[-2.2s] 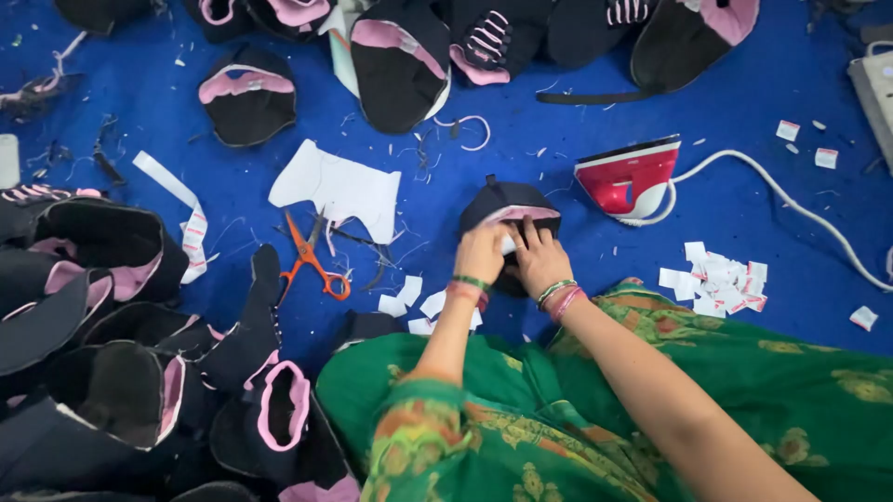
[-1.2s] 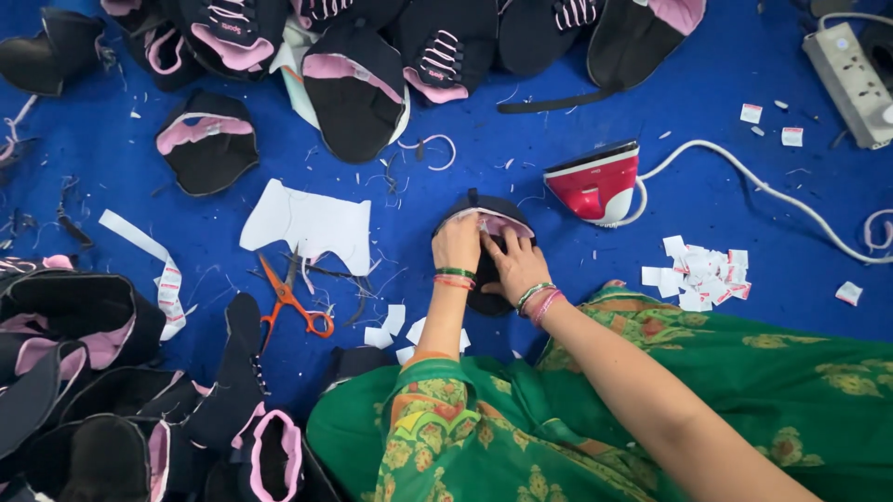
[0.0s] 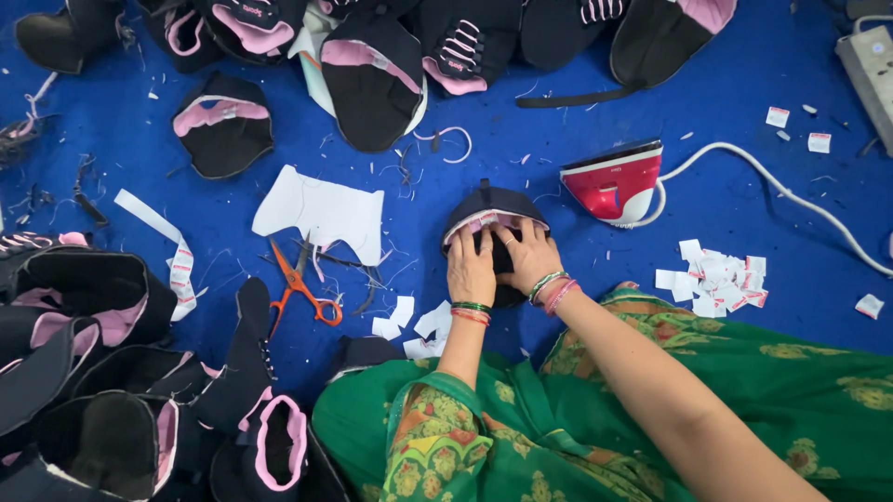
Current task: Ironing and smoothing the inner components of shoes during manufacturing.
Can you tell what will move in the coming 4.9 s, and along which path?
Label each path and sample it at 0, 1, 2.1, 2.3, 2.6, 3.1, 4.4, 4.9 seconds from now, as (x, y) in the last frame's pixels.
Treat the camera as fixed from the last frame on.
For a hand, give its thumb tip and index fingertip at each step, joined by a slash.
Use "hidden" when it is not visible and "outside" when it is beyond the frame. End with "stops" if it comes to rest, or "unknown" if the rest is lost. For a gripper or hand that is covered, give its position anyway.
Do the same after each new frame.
red and white iron: (615, 185) (615, 185) (539, 250) (547, 242) (551, 258) (526, 246) (549, 249) (521, 255)
left hand: (485, 252)/(485, 224) (489, 257)/(484, 223) (486, 250)/(488, 223) (484, 248)/(488, 222) (469, 244)/(477, 225) (488, 253)/(463, 219) (486, 251)/(473, 217) (486, 253)/(476, 215)
right hand: (499, 281)/(495, 224) (508, 266)/(512, 233) (523, 251)/(537, 219) (511, 235)/(525, 207) (528, 236)/(543, 216) (504, 235)/(510, 207) (537, 216)/(542, 196) (501, 224)/(517, 202)

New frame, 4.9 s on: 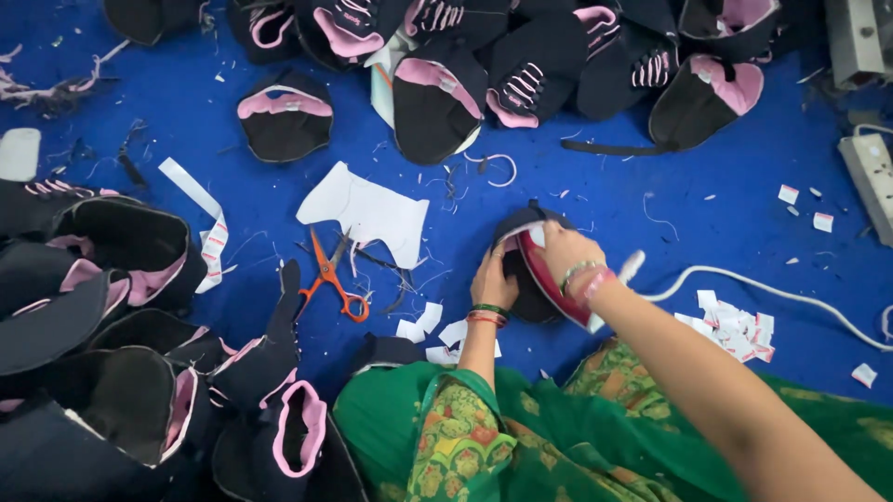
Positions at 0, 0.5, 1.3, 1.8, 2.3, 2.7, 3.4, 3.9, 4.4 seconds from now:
red and white iron: (558, 276) (581, 278) (560, 270) (628, 285) (636, 184) (646, 229) (634, 230) (646, 231) (646, 231)
navy shoe upper with pink lining: (532, 264) (534, 264) (526, 265) (524, 248) (533, 254) (531, 248) hidden hidden hidden
navy shoe upper with pink lining: (265, 351) (265, 351) (265, 351) (265, 351) (265, 351) (265, 351) (265, 351) (393, 186) (535, 261)
left hand: (508, 276)/(504, 238) (511, 276)/(504, 240) (510, 275)/(501, 241) (486, 257)/(488, 231) (521, 274)/(532, 257) (495, 247)/(472, 215) (359, 256)/(335, 242) (382, 260)/(407, 240) (461, 290)/(475, 276)
right hand: (535, 247)/(551, 230) (555, 250)/(574, 237) (537, 242)/(552, 224) (598, 257)/(625, 237) (632, 198)/(665, 188) (630, 257)/(655, 236) (630, 265)/(653, 259) (575, 293)/(564, 281) (542, 302)/(547, 281)

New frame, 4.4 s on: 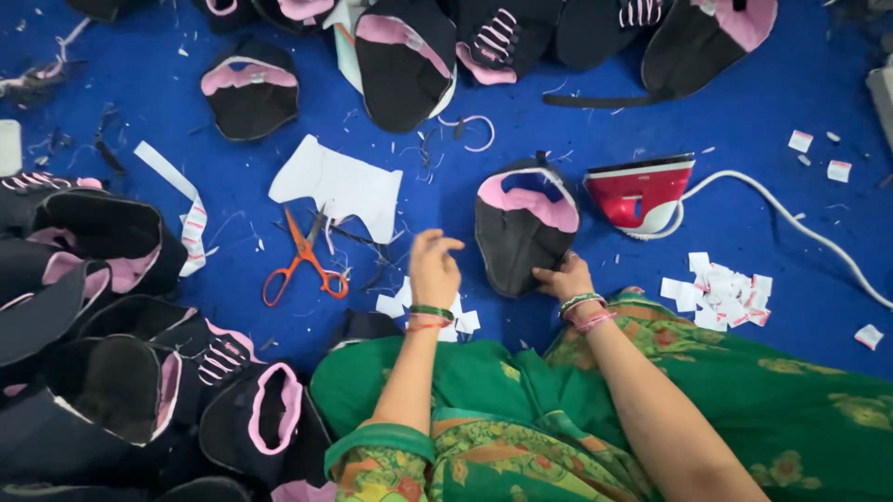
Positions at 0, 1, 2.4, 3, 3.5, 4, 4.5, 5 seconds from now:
small white label: hidden hidden (516, 265) (522, 219) (521, 216) (515, 208) stops
left hand: (444, 260)/(458, 245) (502, 258)/(497, 225) (511, 257)/(513, 255) (522, 210)/(527, 207) (514, 211)/(515, 207) (508, 238)/(512, 213) stops
right hand: (533, 269)/(540, 247) (669, 275)/(709, 273) (522, 264)/(523, 256) (524, 256)/(527, 228) (523, 260)/(526, 223) (527, 250)/(522, 211) stops

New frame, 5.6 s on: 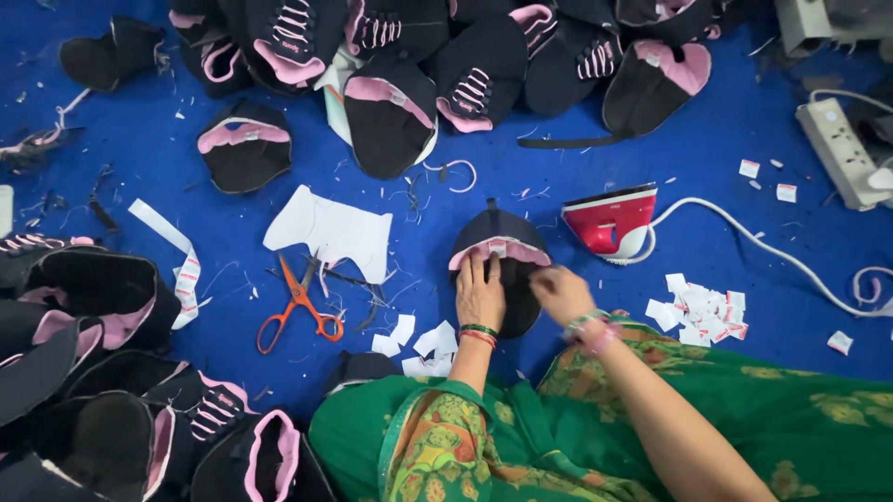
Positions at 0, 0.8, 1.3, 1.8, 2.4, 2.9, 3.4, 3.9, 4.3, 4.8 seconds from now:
red and white iron: (613, 223) (600, 260) (551, 271) (553, 281) (549, 287) (533, 272) (567, 294) (537, 279) (536, 289) (559, 288)
left hand: (495, 281)/(495, 252) (498, 278)/(495, 253) (502, 277)/(495, 251) (500, 280)/(494, 252) (474, 283)/(462, 257) (481, 285)/(482, 249) (483, 278)/(481, 249) (483, 276)/(487, 248) stops
right hand: (534, 286)/(535, 276) (581, 245)/(608, 216) (514, 266)/(532, 237) (518, 267)/(540, 247) (518, 269)/(535, 244) (502, 269)/(517, 248) (530, 267)/(552, 244) (509, 262)/(524, 239) (507, 274)/(523, 249) (527, 272)/(544, 248)

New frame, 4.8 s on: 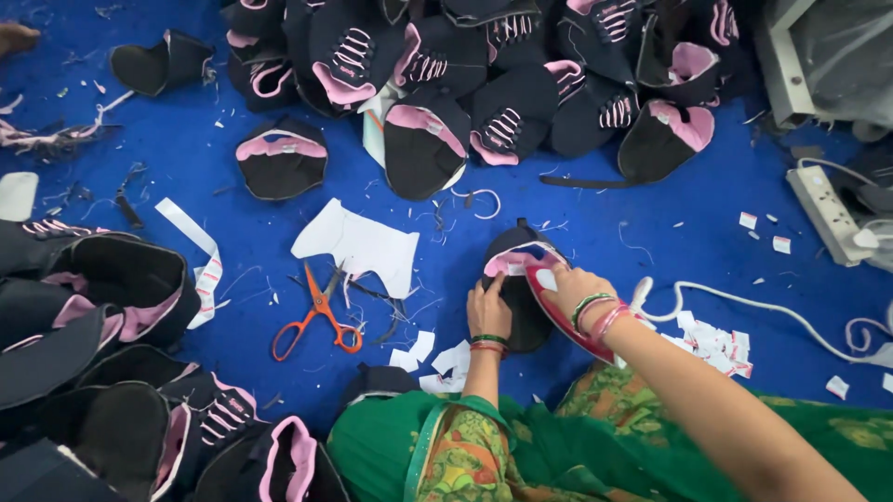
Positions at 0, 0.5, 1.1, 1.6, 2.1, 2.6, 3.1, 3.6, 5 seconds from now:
red and white iron: (571, 310) (550, 289) (552, 294) (601, 307) (625, 242) (625, 245) (619, 233) (648, 248) (648, 248)
navy shoe upper with pink lining: (522, 289) (518, 284) (525, 289) (525, 290) (506, 336) hidden hidden hidden hidden
navy shoe upper with pink lining: (275, 463) (275, 463) (275, 463) (275, 463) (275, 463) (275, 463) (221, 445) (515, 315) (534, 290)
left hand: (494, 296)/(502, 271) (501, 294)/(509, 268) (507, 300)/(500, 267) (494, 298)/(495, 263) (481, 294)/(503, 277) (477, 258)/(457, 188) (282, 429)/(295, 412) (456, 278)/(476, 276) (529, 323)/(487, 258)
right hand: (542, 291)/(557, 271) (526, 262)/(542, 248) (527, 269)/(541, 250) (567, 288)/(579, 264) (624, 253)/(639, 244) (622, 263)/(629, 252) (614, 266)/(633, 262) (545, 323)/(501, 334) (547, 305)/(542, 299)

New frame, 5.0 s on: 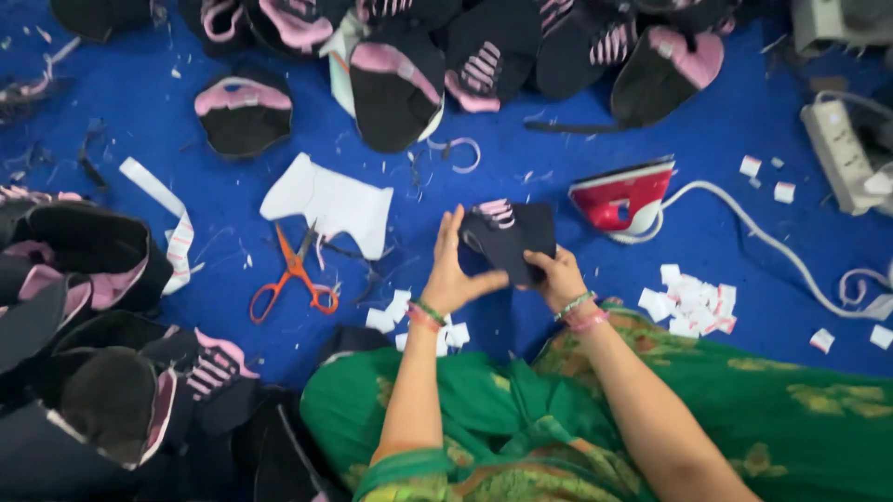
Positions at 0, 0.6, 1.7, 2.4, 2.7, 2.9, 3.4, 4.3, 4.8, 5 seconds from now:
navy shoe upper with pink lining: (509, 241) (479, 239) (502, 239) (500, 240) (496, 237) (494, 245) (496, 236) (499, 240) (507, 243) (507, 243)
left hand: (499, 276)/(456, 209) (459, 253)/(433, 232) (492, 260)/(488, 230) (492, 263)/(488, 230) (489, 259)/(483, 229) (479, 259)/(477, 232) (467, 246)/(473, 227) (413, 288)/(398, 280) (411, 257)/(406, 254) (417, 239)/(423, 249)
right hand: (526, 256)/(522, 249) (488, 275)/(488, 245) (500, 280)/(500, 229) (500, 280)/(501, 230) (500, 278)/(500, 227) (495, 283)/(500, 232) (523, 293)/(511, 256) (508, 283)/(510, 250) (510, 280)/(512, 247) (512, 281)/(510, 257)

